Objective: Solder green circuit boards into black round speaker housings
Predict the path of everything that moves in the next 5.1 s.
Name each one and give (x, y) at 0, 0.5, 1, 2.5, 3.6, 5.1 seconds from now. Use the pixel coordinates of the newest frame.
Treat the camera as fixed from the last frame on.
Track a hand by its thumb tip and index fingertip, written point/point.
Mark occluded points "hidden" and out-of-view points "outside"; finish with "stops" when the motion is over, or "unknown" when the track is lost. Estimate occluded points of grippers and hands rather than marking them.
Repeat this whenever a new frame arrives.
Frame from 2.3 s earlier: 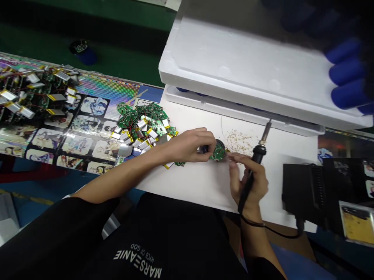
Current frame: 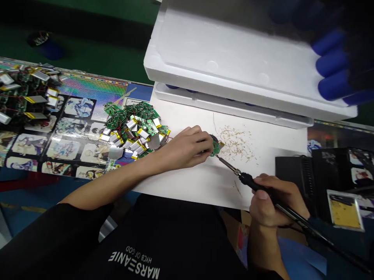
black soldering iron: (249, 181) (243, 179) (244, 177) (273, 169) (245, 168) (245, 168)
right hand: (256, 186)/(257, 179) (248, 182)/(247, 177) (250, 179)/(249, 175) (284, 175)/(282, 172) (247, 173)/(250, 169) (247, 173)/(250, 170)

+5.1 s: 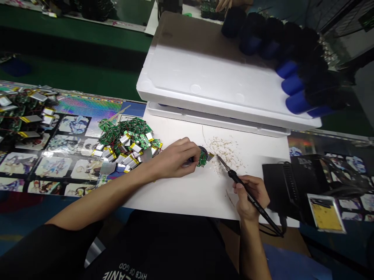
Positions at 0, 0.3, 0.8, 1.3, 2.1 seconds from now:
black soldering iron: (234, 177) (235, 175) (241, 173) stops
green circuit board with battery: (202, 159) (203, 158) (201, 160) (180, 141) (108, 68)
round black and blue speaker housing: (202, 152) (203, 151) (198, 156) (178, 146) (108, 77)
left hand: (196, 161)/(196, 165) (196, 161)/(197, 165) (200, 171)/(207, 153) (182, 156)/(186, 132) (121, 72)/(106, 69)
right hand: (236, 181)/(239, 178) (236, 180)/(240, 177) (244, 178)/(246, 175) (249, 178)/(247, 174) (247, 179)/(244, 174)

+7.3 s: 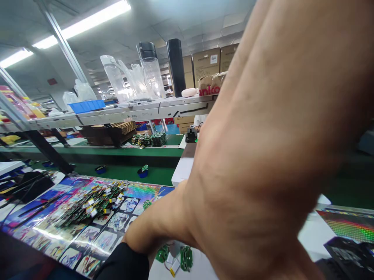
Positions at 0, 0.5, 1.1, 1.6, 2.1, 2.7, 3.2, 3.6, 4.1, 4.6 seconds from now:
black soldering iron: hidden hidden (283, 266) (286, 271) (271, 264) (254, 246) (241, 238) (227, 233) (233, 231) (286, 252)
green circuit board with battery: (186, 257) (186, 257) (186, 257) (186, 257) (186, 257) (190, 230) (190, 230) (202, 241) (208, 240) (252, 254)

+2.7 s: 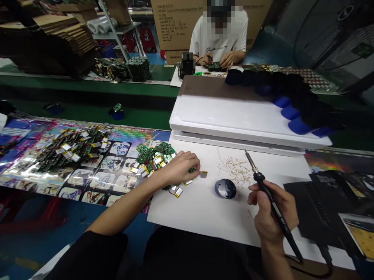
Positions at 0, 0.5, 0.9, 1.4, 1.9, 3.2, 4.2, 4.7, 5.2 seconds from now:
black soldering iron: (260, 180) (253, 176) (237, 172) (245, 171) (291, 184) (280, 180) (247, 175) (234, 175) (242, 173)
green circuit board with battery: (192, 169) (197, 171) (209, 179) (217, 178) (256, 186) (249, 182) (224, 182) (217, 181) (218, 179)
round black and blue speaker housing: (226, 189) (226, 189) (226, 189) (226, 189) (225, 189) (201, 176) (217, 175) stops
left hand: (198, 171)/(196, 172) (211, 170)/(206, 170) (212, 180)/(213, 170) (213, 171)/(211, 164) (223, 201)/(230, 180) (202, 186)/(213, 164) (215, 172)/(209, 172) (217, 171)/(212, 171) (216, 175)/(212, 177)
right hand: (259, 191)/(263, 182) (228, 188)/(235, 179) (210, 187)/(218, 176) (215, 187)/(228, 175) (250, 193)/(271, 187) (244, 192)/(263, 183) (222, 191)/(232, 180) (218, 190)/(220, 179) (223, 187)/(228, 178)

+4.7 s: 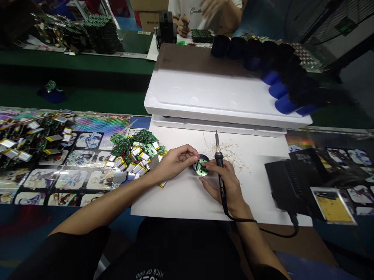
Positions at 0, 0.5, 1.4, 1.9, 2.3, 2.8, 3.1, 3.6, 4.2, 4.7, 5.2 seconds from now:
black soldering iron: (219, 160) (227, 158) (228, 154) (223, 157) (223, 158) (225, 158) (224, 159) (236, 160) (246, 170) (231, 179) (227, 178)
left hand: (201, 158)/(197, 158) (201, 163)/(197, 164) (201, 164)/(199, 166) (201, 168)/(200, 170) (200, 168)/(199, 170) (201, 170)/(201, 169) (201, 169)/(200, 170) (198, 164)/(198, 166) (198, 166)/(198, 169) stops
right hand: (203, 176)/(205, 166) (208, 173)/(212, 165) (207, 166)/(214, 164) (204, 171)/(207, 168) (204, 172)/(207, 168) (204, 172)/(208, 169) (204, 172)/(207, 170) (222, 176)/(223, 170) (252, 171)/(250, 166) (236, 180)/(234, 177) (231, 179)/(229, 176)

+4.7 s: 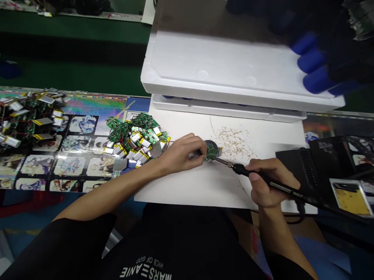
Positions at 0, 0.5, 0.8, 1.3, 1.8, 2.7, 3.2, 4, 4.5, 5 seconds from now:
black soldering iron: (241, 170) (237, 168) (236, 169) (253, 164) (234, 152) (235, 148) (231, 149) (246, 183) (237, 183) (236, 183)
right hand: (248, 170)/(245, 167) (242, 169)/(240, 166) (242, 169)/(240, 166) (260, 166)/(259, 161) (221, 164)/(219, 153) (215, 162)/(221, 148) (214, 159)/(217, 150) (257, 184)/(252, 179) (246, 185)/(241, 184) (243, 184)/(240, 184)

